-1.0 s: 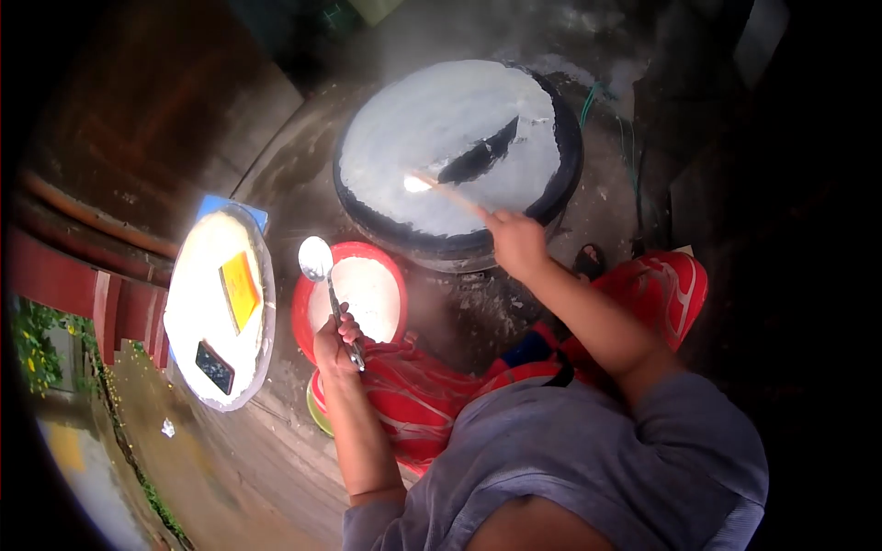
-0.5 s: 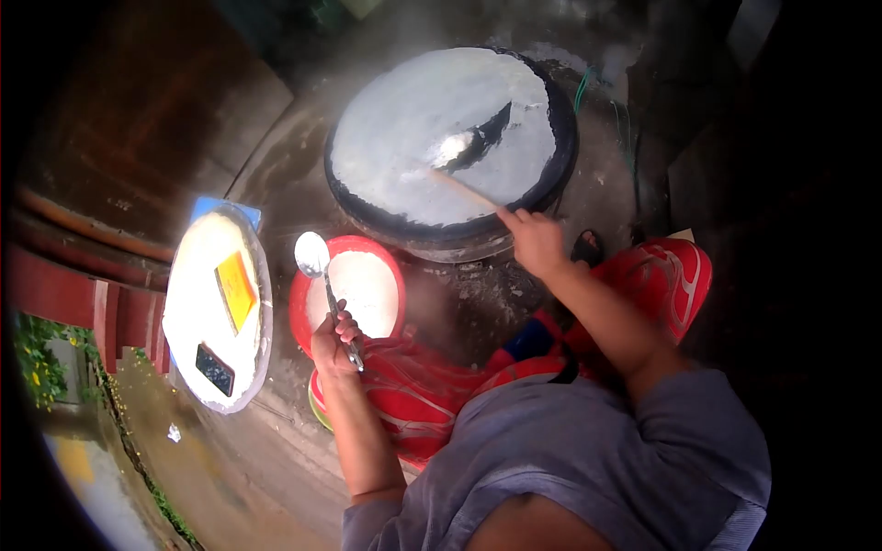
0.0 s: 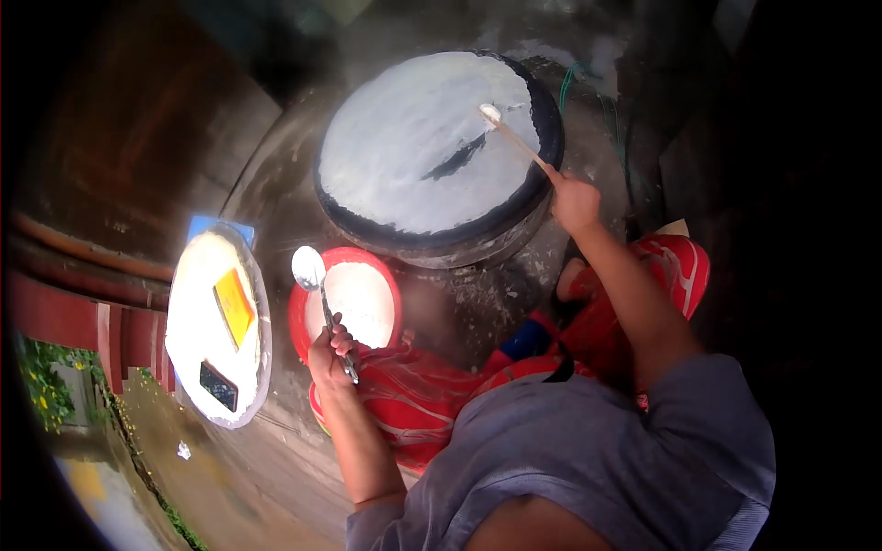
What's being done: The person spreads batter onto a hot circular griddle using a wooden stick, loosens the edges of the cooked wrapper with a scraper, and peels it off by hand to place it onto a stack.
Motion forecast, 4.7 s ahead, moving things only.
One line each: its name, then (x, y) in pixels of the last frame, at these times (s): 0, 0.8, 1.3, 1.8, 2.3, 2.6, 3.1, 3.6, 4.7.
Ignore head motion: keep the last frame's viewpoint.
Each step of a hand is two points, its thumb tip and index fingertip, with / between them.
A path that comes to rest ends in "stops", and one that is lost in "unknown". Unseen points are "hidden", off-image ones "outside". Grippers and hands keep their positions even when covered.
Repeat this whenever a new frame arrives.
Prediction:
wooden spreading stick: (525, 147) (519, 168) (489, 206) (487, 205) (501, 185) (482, 238) (545, 153) (546, 164) (461, 190)
metal ladle: (324, 303) (322, 295) (380, 263) (406, 232) (373, 234) (301, 294) (337, 328) hidden (344, 330)
left hand: (323, 325)/(335, 315) (322, 322)/(337, 311) (379, 301)/(394, 297) (420, 268)/(427, 262) (366, 285)/(389, 253) (290, 330)/(311, 314) (327, 356)/(338, 349) unknown
right hand: (559, 193)/(550, 167) (550, 196)/(542, 183) (527, 230)/(516, 221) (517, 240)/(509, 222) (508, 208)/(505, 195) (495, 249)/(487, 238) (560, 186)/(559, 166) (572, 195)/(563, 181) (513, 252)/(500, 223)

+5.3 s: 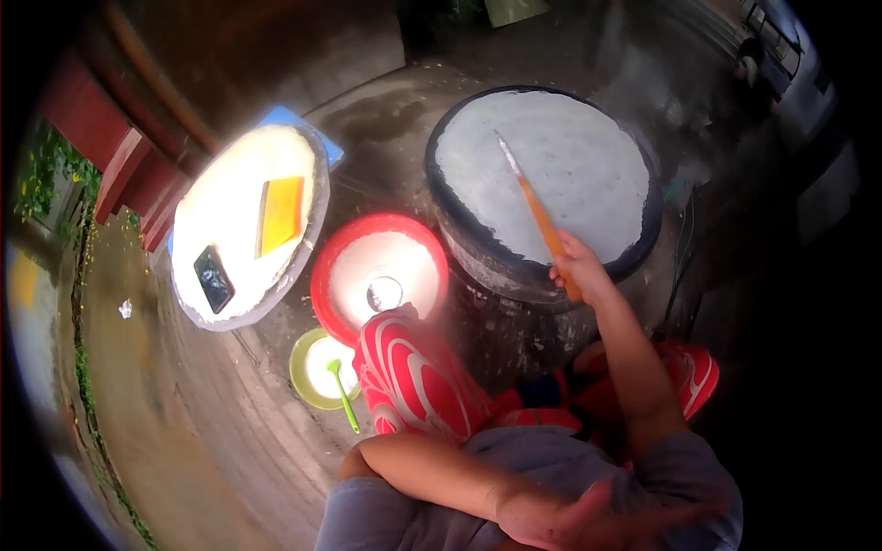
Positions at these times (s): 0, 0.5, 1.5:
wooden spreading stick: (536, 209) (539, 178) (582, 214)
left hand: (591, 495)/(705, 511) (531, 371)/(639, 393) (440, 230)/(451, 227)
right hand: (559, 257)/(558, 231) (563, 227)/(563, 205) (603, 250)/(594, 240)

